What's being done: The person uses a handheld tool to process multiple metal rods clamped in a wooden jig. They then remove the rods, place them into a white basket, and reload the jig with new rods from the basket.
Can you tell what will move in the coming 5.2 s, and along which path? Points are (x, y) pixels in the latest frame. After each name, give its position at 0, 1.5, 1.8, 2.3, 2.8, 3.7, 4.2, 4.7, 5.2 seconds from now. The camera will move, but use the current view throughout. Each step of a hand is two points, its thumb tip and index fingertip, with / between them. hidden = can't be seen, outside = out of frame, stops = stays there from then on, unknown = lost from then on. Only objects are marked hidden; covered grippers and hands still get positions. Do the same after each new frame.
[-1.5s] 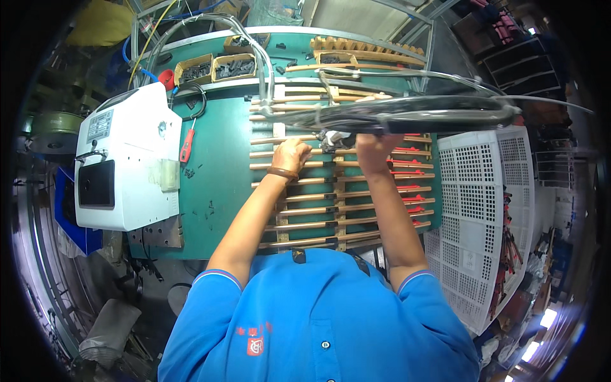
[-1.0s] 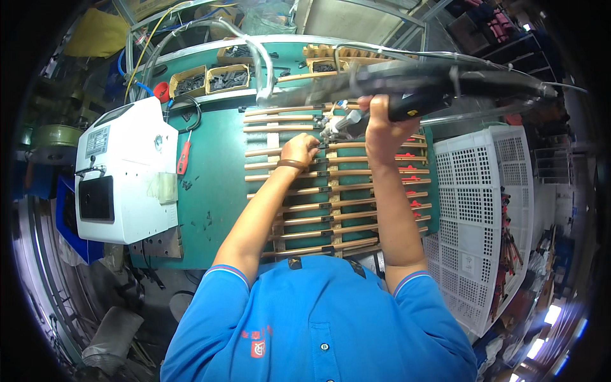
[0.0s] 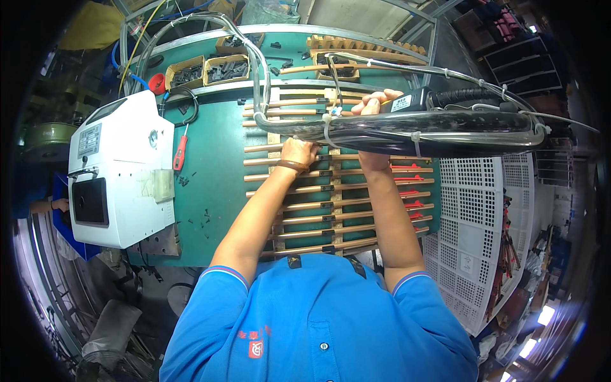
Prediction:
black power screwdriver with hoses: (387, 107) (391, 106) (382, 105) (368, 109) (401, 98) (379, 85) (362, 87) (390, 74) (376, 63)
left hand: (319, 144)/(316, 141) (323, 146)/(319, 142) (322, 145)/(311, 136) (308, 153)/(305, 135) (312, 130)/(312, 121) (312, 130)/(313, 122) (301, 129)/(301, 125) (308, 117)/(309, 109) (307, 112)/(308, 110)
right hand: (367, 105)/(375, 95) (369, 105)/(381, 96) (351, 109)/(364, 93) (345, 118)/(352, 99) (388, 72)/(403, 65) (357, 83)/(372, 67) (339, 89)/(354, 74) (375, 47)/(391, 40) (350, 56)/(367, 51)

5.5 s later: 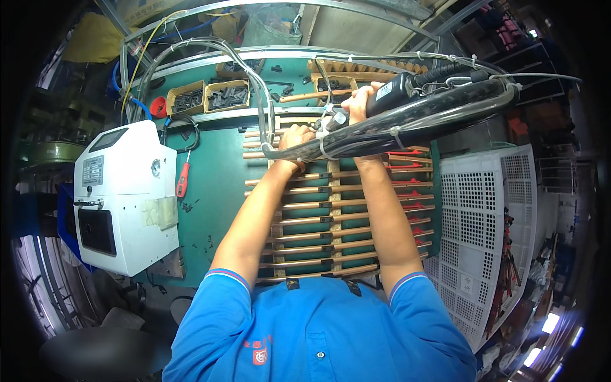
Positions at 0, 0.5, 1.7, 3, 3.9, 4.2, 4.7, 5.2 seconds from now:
black power screwdriver with hoses: (374, 102) (362, 104) (378, 81) (395, 70) (373, 6) (373, 20) (367, 23) (367, 23)
bundle of copper-colored rods with red levers: (334, 203) (334, 203) (334, 203) (334, 203) (334, 203) (334, 203) (334, 203) (343, 214)
left hand: (311, 142)/(312, 135) (307, 147)/(308, 140) (314, 136)/(313, 128) (301, 135)/(301, 128) (289, 200)/(291, 191) (303, 226)/(306, 217) (346, 279)/(346, 277) (351, 256)/(358, 254)
right hand: (344, 99)/(360, 92) (339, 103)/(352, 91) (352, 82)/(365, 75) (370, 47)/(386, 36) outside/(367, 0) (349, 6)/(364, 6) (361, 150)/(363, 121) (350, 148)/(342, 134)

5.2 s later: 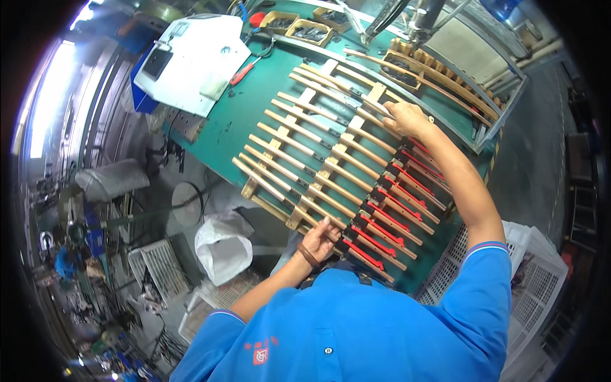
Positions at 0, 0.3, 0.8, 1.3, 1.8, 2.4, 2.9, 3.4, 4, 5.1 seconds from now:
bundle of copper-colored rods with red levers: (339, 167) (343, 176) (347, 170) (344, 164) (338, 176) (342, 188) (360, 229) hidden (515, 278) hidden
left hand: (324, 216)/(333, 221) (307, 193)/(324, 198) (332, 195)/(336, 195) (342, 195)/(342, 183) (340, 190)/(348, 189) (330, 190)/(341, 182) (344, 235)/(354, 218) unknown
right hand: (385, 121)/(386, 107) (381, 125)/(383, 120) (380, 145)/(380, 135) (380, 151)/(379, 149) (351, 178)/(356, 159) (333, 188)/(336, 176) (357, 263)/(382, 236) unknown

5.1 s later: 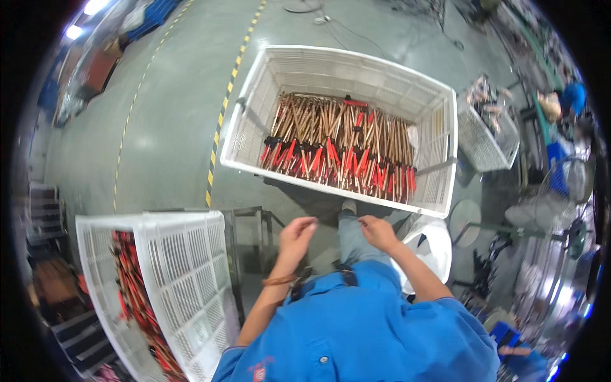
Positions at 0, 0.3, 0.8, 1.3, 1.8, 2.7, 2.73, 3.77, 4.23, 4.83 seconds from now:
bundle of copper-colored rods with red levers: hidden hidden (313, 138) (312, 142) (313, 139) (418, 140) (433, 159) outside outside outside
left hand: (313, 227)/(314, 220) (311, 174)/(304, 172) (294, 146)/(283, 144) (316, 145)/(300, 145) (310, 134)/(311, 139) (398, 135)/(407, 146) (411, 152)/(419, 163) outside outside/(345, 380) outside
right hand: (363, 227)/(361, 221) (368, 196)/(371, 192) (330, 141)/(343, 143) (320, 138)/(327, 151) (312, 137)/(315, 145) (411, 163)/(431, 145) (421, 181)/(440, 165) outside outside outside

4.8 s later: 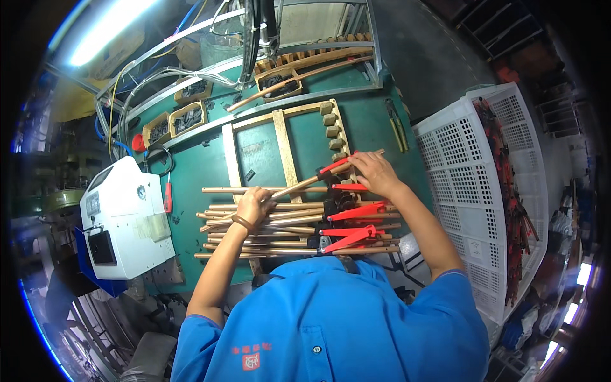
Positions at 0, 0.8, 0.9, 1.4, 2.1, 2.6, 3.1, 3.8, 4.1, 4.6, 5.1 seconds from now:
copper-colored rod with red lever: (301, 185) (299, 115) stops
copper-colored rod with red lever: (296, 189) (296, 189) (296, 189) (303, 159) (298, 128) stops
copper-colored rod with red lever: hidden hidden hidden hidden (302, 209) (308, 198) (304, 151) (300, 141) stops
copper-colored rod with red lever: hidden hidden hidden hidden hidden hidden (302, 210) (295, 199) (296, 182) (305, 153) (304, 156)
left hand: (274, 204)/(272, 195) (269, 129)/(269, 118) (267, 148)/(269, 134) (258, 175)/(259, 166) (272, 213)/(270, 203) (267, 211)/(267, 202) (262, 158)/(263, 158) (266, 205)/(267, 193) (270, 192)/(268, 185) (281, 164)/(281, 158) (273, 210)/(273, 199)
right hand: (360, 179)/(351, 159) (348, 117)/(344, 104) (350, 125)/(346, 108) (359, 156)/(355, 139) (358, 180)/(357, 164) (362, 200)/(367, 187) (358, 150)/(355, 138) (351, 176)/(349, 161) (365, 172)/(361, 162) (371, 141)/(366, 135) (357, 202)/(359, 183)

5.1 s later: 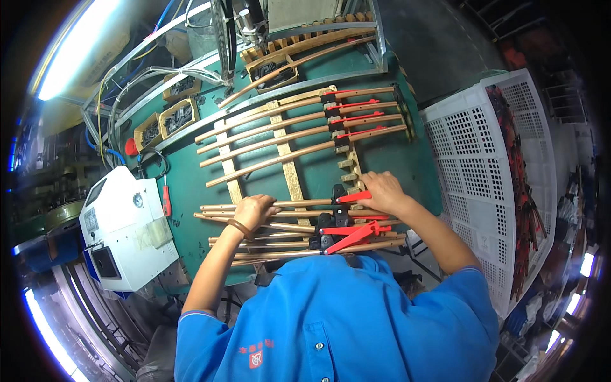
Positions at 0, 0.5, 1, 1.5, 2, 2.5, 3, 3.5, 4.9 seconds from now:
copper-colored rod with red lever: (301, 202) (313, 169) (307, 168) stops
copper-colored rod with red lever: hidden (303, 217) (300, 218) (312, 181) stops
copper-colored rod with red lever: hidden hidden hidden (296, 221) (296, 221) (315, 212) (319, 196) stops
copper-colored rod with red lever: hidden hidden hidden hidden hidden hidden (309, 231) (308, 230) (317, 209)
left hand: (274, 208)/(274, 197) (283, 179)/(282, 173) (283, 224)/(280, 210) (283, 190)/(278, 187) (287, 195)/(286, 189) (284, 221)/(284, 214) (292, 208)/(293, 200) (281, 238)/(278, 230) (282, 246)/(277, 244)
right hand: (362, 198)/(364, 177) (375, 163)/(370, 151) (362, 196)/(365, 183) (374, 173)/(374, 162) (375, 172)/(370, 161) (362, 203)/(357, 196) (365, 182)/(365, 179) (384, 227)/(379, 216) (383, 242)/(369, 230)

